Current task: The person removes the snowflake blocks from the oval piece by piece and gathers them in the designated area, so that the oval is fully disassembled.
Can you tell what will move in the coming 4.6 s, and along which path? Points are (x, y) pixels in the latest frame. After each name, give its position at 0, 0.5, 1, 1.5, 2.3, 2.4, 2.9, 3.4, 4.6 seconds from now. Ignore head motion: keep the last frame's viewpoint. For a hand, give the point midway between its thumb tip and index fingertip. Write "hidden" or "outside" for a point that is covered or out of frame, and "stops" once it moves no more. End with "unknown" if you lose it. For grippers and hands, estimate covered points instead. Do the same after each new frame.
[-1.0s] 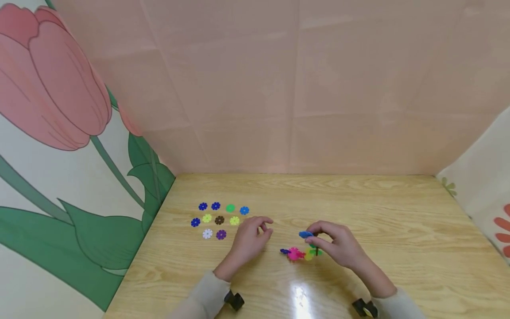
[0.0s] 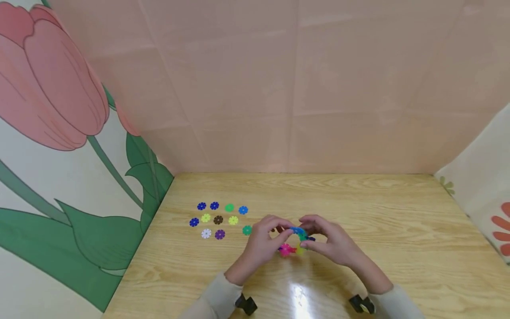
light blue snowflake block: (296, 229) (292, 229) (289, 230) (287, 229) (287, 226) (287, 226) (285, 229) (277, 232) (235, 237)
multicolored chain of snowflake blocks: (292, 249) (297, 252) (298, 253) (300, 254) stops
left hand: (304, 230) (298, 230) (302, 233) (299, 231) (300, 227) (301, 228) (299, 231) (289, 232) (249, 238)

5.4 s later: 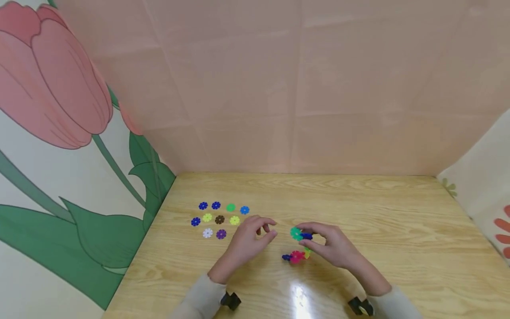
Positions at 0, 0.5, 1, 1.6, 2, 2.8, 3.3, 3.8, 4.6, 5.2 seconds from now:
teal snowflake block: (296, 234) (295, 235) (296, 235) (294, 233) (291, 231) (290, 229) (289, 228) (290, 229) (285, 230) (255, 230)
multicolored chain of snowflake blocks: (301, 255) (298, 251) (297, 248) (300, 246) (298, 244) (296, 242) (295, 241) (299, 242) (301, 244) (304, 247)
left hand: (286, 229) (299, 231) (304, 235) (304, 233) (303, 236) (301, 236) (301, 236) (303, 231) (298, 230) (267, 230)

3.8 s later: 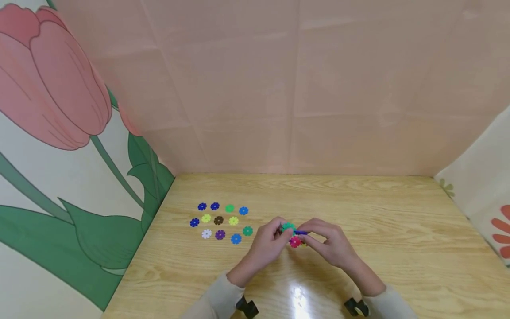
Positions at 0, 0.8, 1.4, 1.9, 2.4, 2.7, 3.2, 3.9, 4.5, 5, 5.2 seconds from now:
teal snowflake block: (288, 229) (283, 230) (253, 230) (222, 229) (204, 230) (198, 233) (192, 235) stops
multicolored chain of snowflake blocks: (297, 242) (299, 244) (302, 247) (304, 248) (306, 248) (307, 249) (307, 250) stops
left hand: (302, 231) (296, 230) (266, 230) (234, 228) (214, 229) (209, 232) (203, 234) (226, 219) (261, 217) (284, 225) (292, 228)

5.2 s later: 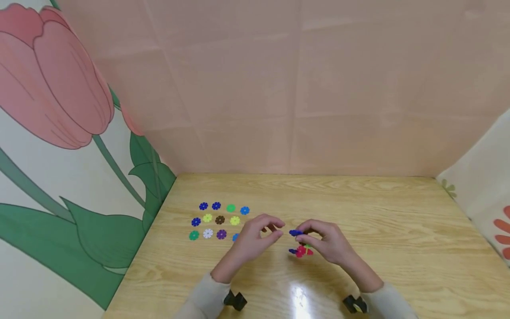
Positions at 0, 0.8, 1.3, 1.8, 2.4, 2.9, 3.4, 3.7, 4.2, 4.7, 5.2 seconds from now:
dark blue snowflake block: (296, 232) (294, 230) (291, 228) (287, 229) (286, 228) (284, 230) (257, 227) (245, 231) (223, 238) (213, 244) (212, 247)
brown snowflake block: hidden (297, 237) (296, 235) (296, 234) (296, 233) (296, 232) (298, 232) (299, 231) (303, 228) stops
multicolored chain of snowflake blocks: (304, 251) (296, 250) (298, 248) (305, 246) (308, 248) (308, 247) (311, 247) (310, 245) stops
left hand: (293, 228) (299, 230) (296, 229) (300, 232) (298, 231) (296, 231) (269, 228) (253, 230) (231, 236) (222, 240) (220, 245)
right hand: (306, 237) (303, 236) (302, 237) (303, 235) (304, 235) (305, 235) (307, 234) (309, 233) (313, 230) stops

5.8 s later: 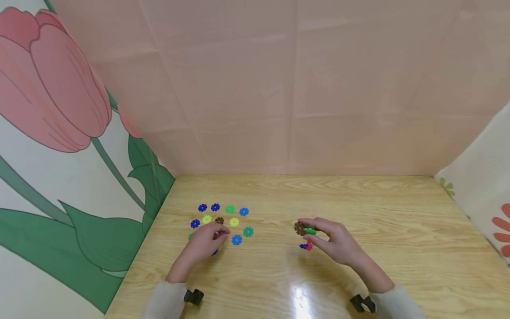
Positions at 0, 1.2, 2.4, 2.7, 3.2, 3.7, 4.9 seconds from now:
brown snowflake block: (300, 228) (293, 232) (288, 229) (287, 229) (287, 227) (286, 226) (289, 224)
multicolored chain of snowflake blocks: (308, 243) (302, 244) (297, 236) (296, 235) (296, 236) (298, 236) (303, 237)
left hand: (238, 235) (292, 230) (300, 232) (298, 233) (298, 232) (299, 232) (305, 224)

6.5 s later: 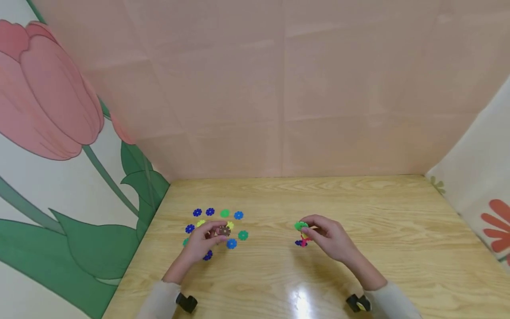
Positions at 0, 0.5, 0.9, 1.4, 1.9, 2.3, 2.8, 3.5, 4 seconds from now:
brown snowflake block: (224, 231) (198, 229) (184, 217) stops
multicolored chain of snowflake blocks: (304, 237) (306, 236) (306, 236) (304, 238) (302, 235) (298, 228) (291, 227) (290, 230) (297, 230)
left hand: (235, 230) (208, 228) (195, 215) (195, 215) (194, 212) (221, 207) (272, 219) (293, 229) (292, 228)
right hand: (311, 228) (313, 226) (312, 226) (310, 226) (307, 228) (306, 228) (303, 228) stops

